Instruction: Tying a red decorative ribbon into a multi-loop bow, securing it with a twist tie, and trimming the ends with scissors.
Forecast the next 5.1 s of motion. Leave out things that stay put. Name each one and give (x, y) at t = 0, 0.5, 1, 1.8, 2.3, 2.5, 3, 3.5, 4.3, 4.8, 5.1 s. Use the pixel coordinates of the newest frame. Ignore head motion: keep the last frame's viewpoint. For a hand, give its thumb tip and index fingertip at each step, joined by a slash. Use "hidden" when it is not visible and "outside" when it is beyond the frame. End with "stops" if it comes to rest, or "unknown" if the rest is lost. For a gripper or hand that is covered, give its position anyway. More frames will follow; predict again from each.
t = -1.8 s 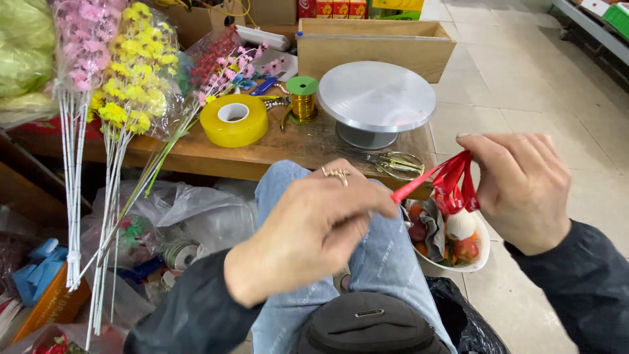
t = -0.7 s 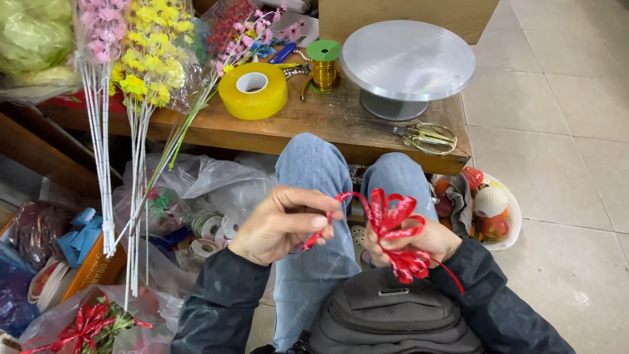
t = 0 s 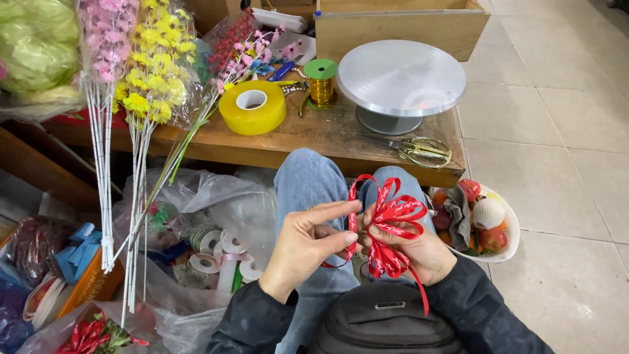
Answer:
red ribbon bow: (387, 227) (384, 224) (384, 225) (464, 197) (510, 222) (495, 239) (472, 288) (460, 249) (410, 219) (398, 228) (398, 229)
left hand: (357, 240)/(355, 204) (367, 237)/(362, 199) (360, 240)/(374, 205) (307, 195)/(321, 185) (351, 212)/(373, 221) (354, 219)/(374, 228) (357, 217)/(360, 220) (342, 215)/(343, 202) (363, 229)/(355, 201) (379, 242)/(372, 208) (382, 244)/(374, 209)
right hand: (366, 226)/(362, 219) (361, 228)/(353, 213) (362, 228)/(363, 217) (445, 193)/(452, 185) (497, 215)/(499, 213) (482, 243)/(499, 240) (484, 267)/(440, 277) (438, 249)/(444, 242) (390, 218)/(388, 206) (380, 230)/(373, 213) (380, 231)/(375, 215)

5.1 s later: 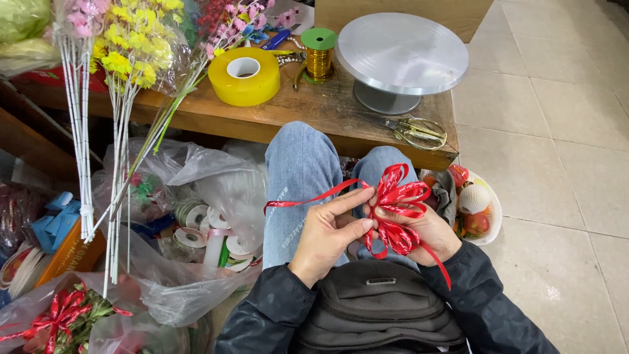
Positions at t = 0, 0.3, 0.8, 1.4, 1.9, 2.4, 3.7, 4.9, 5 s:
red ribbon bow: (393, 210) (391, 210) (385, 203) (373, 197) (381, 188) (371, 190) outside (372, 188) (371, 189)
gold-handled scissors: (409, 130) (409, 130) (409, 130) (409, 130) (409, 130) (409, 130) (432, 241) (448, 203) (454, 209)
left hand: (377, 225)/(372, 189) (373, 227)/(371, 189) (363, 218)/(368, 185) (378, 214)/(363, 195) (370, 205)/(366, 192) (359, 199)/(359, 192) outside (371, 193)/(369, 187) (371, 193)/(369, 187)
right hand: (375, 212)/(370, 196) (371, 212)/(368, 194) (368, 207)/(369, 187) (368, 207)/(375, 177) (374, 199)/(386, 176) (360, 196)/(379, 170) (520, 266)/(415, 242) (486, 207)/(413, 216) (498, 210)/(421, 220)

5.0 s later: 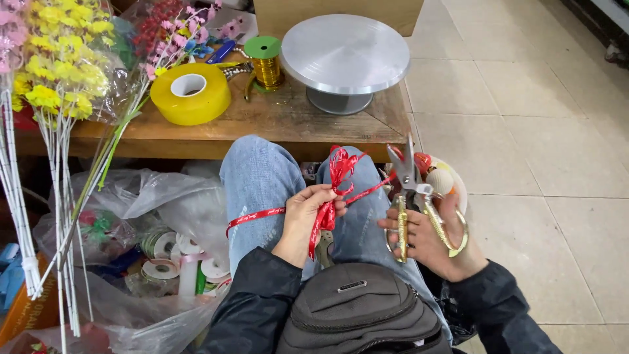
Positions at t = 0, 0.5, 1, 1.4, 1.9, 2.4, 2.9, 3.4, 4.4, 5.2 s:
red ribbon bow: (334, 189) (350, 199) (345, 193) (388, 199) (395, 136) (425, 166) (323, 134) (295, 155) (313, 172) (318, 175)
gold-handled scissors: (415, 197) (419, 199) (449, 195) (473, 211) (469, 256) (409, 208) (408, 143) (389, 134) (388, 128) (388, 128)
left hand: (335, 193)/(332, 188) (348, 204)/(344, 197) (340, 198)/(337, 191) (375, 198)/(375, 196) (385, 139)/(390, 137) (418, 168)/(425, 159) (319, 141)/(329, 132) (298, 162)/(298, 159) (311, 179)/(313, 170) (313, 185)/(312, 173)
right hand: (452, 193)/(386, 213) (460, 198)/(388, 216) (463, 189)/(425, 208) (474, 207)/(452, 222) (458, 272)/(443, 248) (404, 240)/(409, 207) (401, 157)/(417, 159) (379, 145)/(402, 146) (348, 187)/(347, 168) (361, 182)/(359, 181)

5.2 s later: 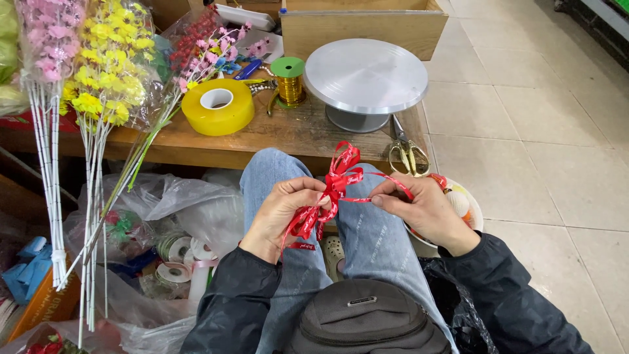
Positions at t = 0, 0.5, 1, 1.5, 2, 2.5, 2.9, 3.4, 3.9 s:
red ribbon bow: (331, 191) (333, 194) (359, 203) (362, 198) (364, 205) (363, 266) (361, 285) (360, 305) (358, 303)
left hand: (325, 200)/(325, 189) (332, 196)/(335, 190) (360, 203)/(355, 194) (363, 210)/(361, 203) (357, 207)/(358, 201) (358, 251)/(358, 247) (353, 276)/(355, 269) (356, 294)/(347, 297) (355, 290)/(349, 292)
right hand: (372, 200)/(370, 198) (375, 237)/(375, 244) (360, 201)/(364, 202) (359, 201)/(364, 203) (370, 204)/(372, 209) (378, 218)/(377, 218) (392, 232)/(388, 232) (364, 249)/(366, 248) (374, 270)/(369, 277)

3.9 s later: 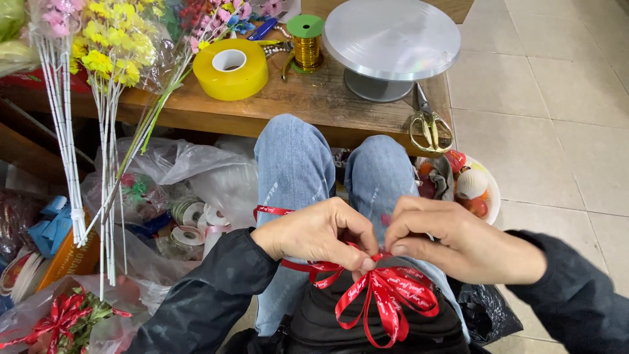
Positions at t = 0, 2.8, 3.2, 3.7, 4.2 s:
red ribbon bow: (376, 280) (498, 322) (445, 290) (417, 269) (397, 256)
left hand: (374, 268)/(368, 269) (449, 322)/(477, 325) (434, 273)/(443, 258) (392, 241)/(385, 234) (387, 221)/(362, 208)
right hand: (396, 248)/(390, 256) (554, 314)/(544, 326) (522, 309)/(504, 316) (474, 258)/(469, 267) (448, 251)/(441, 251)

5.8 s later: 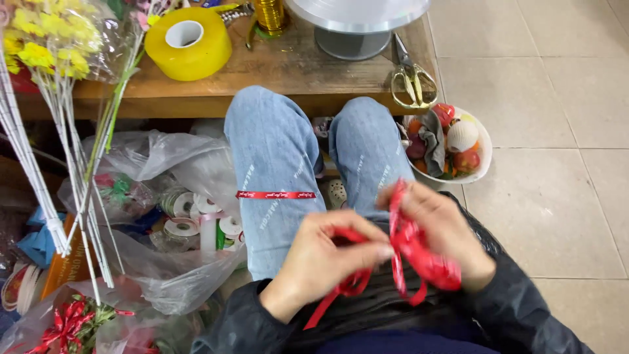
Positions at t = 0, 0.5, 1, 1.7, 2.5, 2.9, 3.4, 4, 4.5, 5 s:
red ribbon bow: (398, 251) (375, 182) (381, 161) (357, 161) (356, 175) (347, 171) (354, 164) (359, 172) stops
left hand: (390, 250)/(383, 248) (365, 191)/(357, 181) (370, 184)/(355, 162) (332, 166)/(337, 156) (347, 175)/(344, 168) (341, 170)/(333, 166) (316, 162)/(331, 161) (356, 166)/(349, 161) (361, 172)/(350, 161) (353, 178)/(350, 169)
right hand: (400, 198)/(388, 198) (383, 175)/(383, 173) (391, 142)/(393, 138) (379, 174)/(378, 143) (358, 156)/(362, 165) (361, 153)/(357, 162) (379, 149)/(376, 153) (380, 152)/(368, 150) (369, 148)/(370, 148) (367, 168)/(363, 155)

